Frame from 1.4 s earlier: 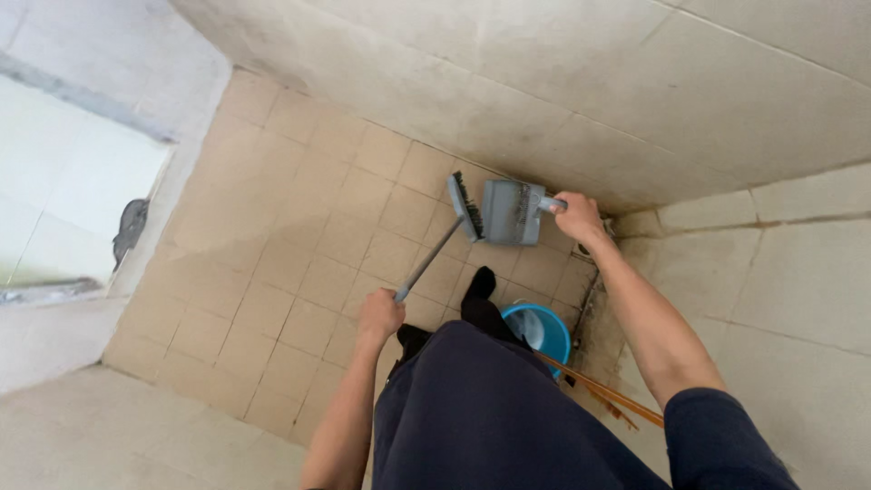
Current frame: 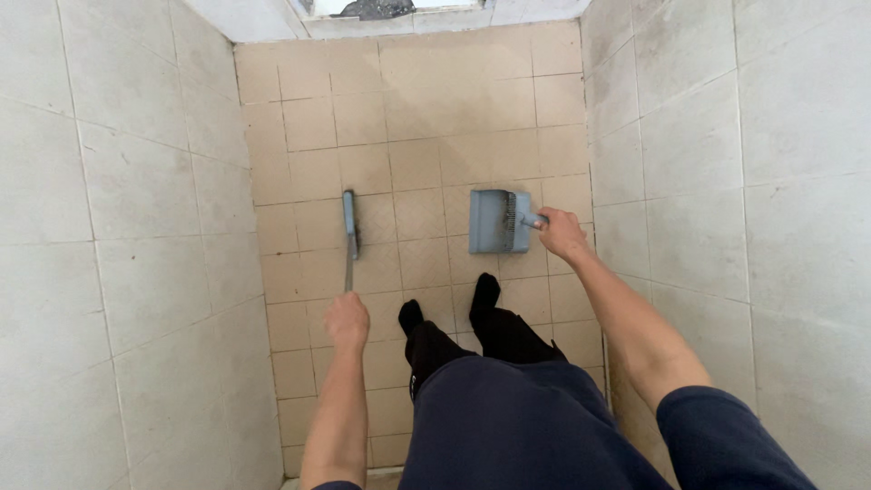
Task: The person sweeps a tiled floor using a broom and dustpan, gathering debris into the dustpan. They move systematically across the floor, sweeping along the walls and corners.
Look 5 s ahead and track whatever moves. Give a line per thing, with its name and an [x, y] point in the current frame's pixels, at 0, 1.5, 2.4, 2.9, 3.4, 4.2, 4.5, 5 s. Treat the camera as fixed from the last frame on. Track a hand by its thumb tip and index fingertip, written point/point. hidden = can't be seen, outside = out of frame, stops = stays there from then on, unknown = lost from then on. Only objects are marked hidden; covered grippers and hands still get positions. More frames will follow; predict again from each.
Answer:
gray broom: [350, 231] [434, 232] [366, 197] [336, 159] [448, 151] [309, 142] [367, 145] [398, 133]
gray long-handled dustpan: [501, 222] [494, 216] [480, 177] [465, 147] [476, 144] [436, 125] stops
left hand: [355, 304]/[353, 314] [444, 303]/[441, 309] [345, 282]/[341, 283] [353, 228]/[352, 234] [448, 223]/[446, 226] [328, 200]/[330, 204] [396, 207]/[396, 210] [354, 213]/[353, 217]
right hand: [540, 224]/[538, 215] [526, 215]/[524, 209] [515, 164]/[512, 156] [494, 136]/[492, 131] [496, 129]/[494, 123] [467, 115]/[466, 106] [464, 120]/[463, 113] [475, 124]/[473, 119]

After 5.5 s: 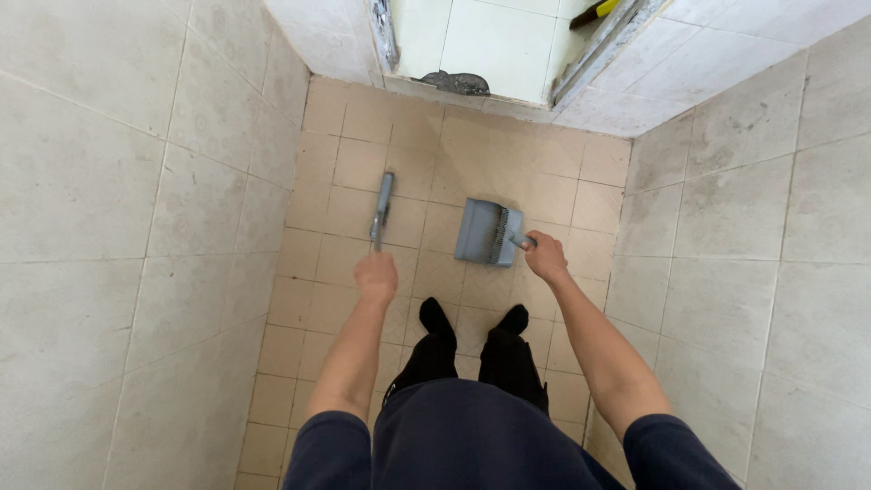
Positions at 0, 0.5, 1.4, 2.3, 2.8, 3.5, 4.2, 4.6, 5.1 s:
gray broom: [382, 210] [469, 232] [416, 205] [389, 163] [429, 162] [490, 172] [495, 177] [543, 182] [396, 119]
gray long-handled dustpan: [490, 233] [496, 233] [487, 220] [514, 194] [531, 179] [543, 180] [553, 179] [555, 183] [517, 145]
left hand: [384, 266]/[384, 269] [440, 292]/[439, 294] [418, 275]/[418, 278] [369, 227]/[367, 231] [438, 228]/[438, 233] [449, 242]/[445, 240] [506, 239]/[504, 242] [499, 233]/[495, 232] [389, 183]/[386, 187]
right hand: [525, 244]/[525, 238] [522, 236]/[523, 227] [515, 217]/[516, 212] [559, 183]/[558, 177] [562, 165]/[560, 161] [584, 163]/[584, 158] [587, 161]/[586, 159] [585, 157]/[585, 154] [550, 125]/[549, 124]

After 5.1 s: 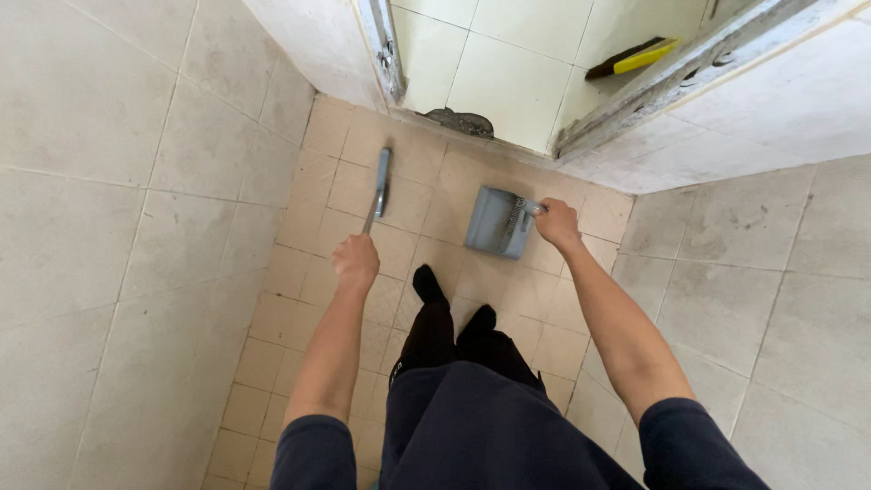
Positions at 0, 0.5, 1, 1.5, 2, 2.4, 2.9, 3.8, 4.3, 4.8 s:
gray broom: [380, 188] [414, 191] [458, 203] [380, 153] [480, 194] [395, 144] [439, 166] [389, 127] [498, 163] [456, 140]
gray long-handled dustpan: [501, 223] [492, 210] [493, 209] [497, 197] [502, 194] [503, 185] [499, 183] [521, 165] [532, 164] [556, 169]
left hand: [366, 252]/[363, 254] [422, 260]/[422, 263] [398, 254]/[394, 252] [384, 216]/[384, 220] [436, 255]/[434, 257] [368, 208]/[367, 210] [440, 234]/[440, 239] [401, 185]/[401, 189] [504, 237]/[504, 239] [449, 204]/[445, 205]
right hand: [536, 210]/[536, 207] [522, 201]/[523, 193] [533, 193]/[534, 188] [524, 185]/[525, 181] [526, 186]/[528, 181] [539, 178]/[537, 173] [531, 179]/[532, 173] [561, 158]/[560, 153] [582, 148]/[580, 144] [601, 156]/[599, 154]

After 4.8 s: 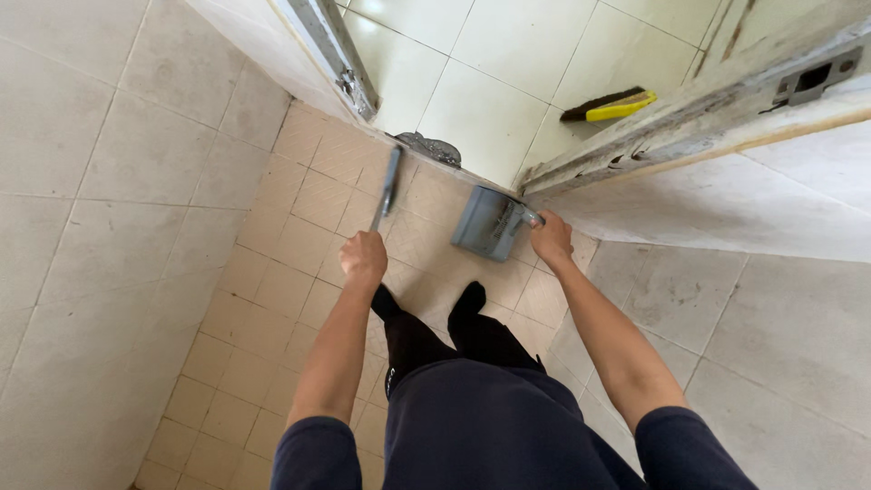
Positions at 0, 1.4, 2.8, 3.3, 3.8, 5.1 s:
gray broom: [389, 186] [438, 208] [512, 238] [403, 215] [356, 220] [335, 256]
gray long-handled dustpan: [490, 225] [519, 236] [535, 243] [489, 250] [453, 261] [423, 292]
left hand: [374, 249]/[372, 249] [436, 272]/[434, 276] [484, 301]/[483, 303] [340, 286]/[336, 284] [348, 287]/[347, 293] [324, 327]/[323, 330]
right hand: [534, 220]/[535, 216] [557, 234]/[556, 229] [563, 247]/[564, 240] [525, 261]/[524, 254] [482, 268]/[485, 262] [446, 303]/[450, 292]

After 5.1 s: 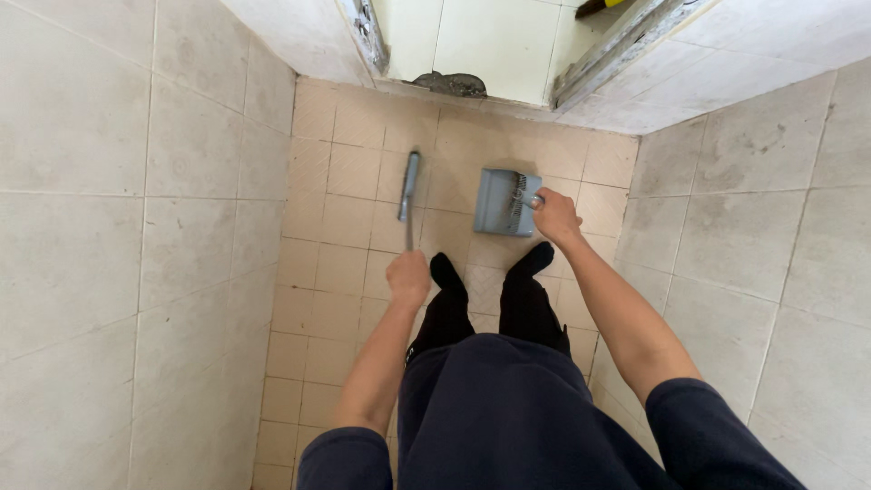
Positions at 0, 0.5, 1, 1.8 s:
gray broom: [408, 192] [503, 203] [483, 136] [540, 188]
gray long-handled dustpan: [508, 203] [533, 199] [584, 188] [590, 190]
left hand: [417, 265]/[417, 270] [447, 270]/[444, 264] [485, 201]/[485, 206] [474, 281]/[471, 281]
right hand: [536, 204]/[535, 195] [577, 199]/[574, 194] [627, 192]/[624, 187] [628, 192]/[625, 187]

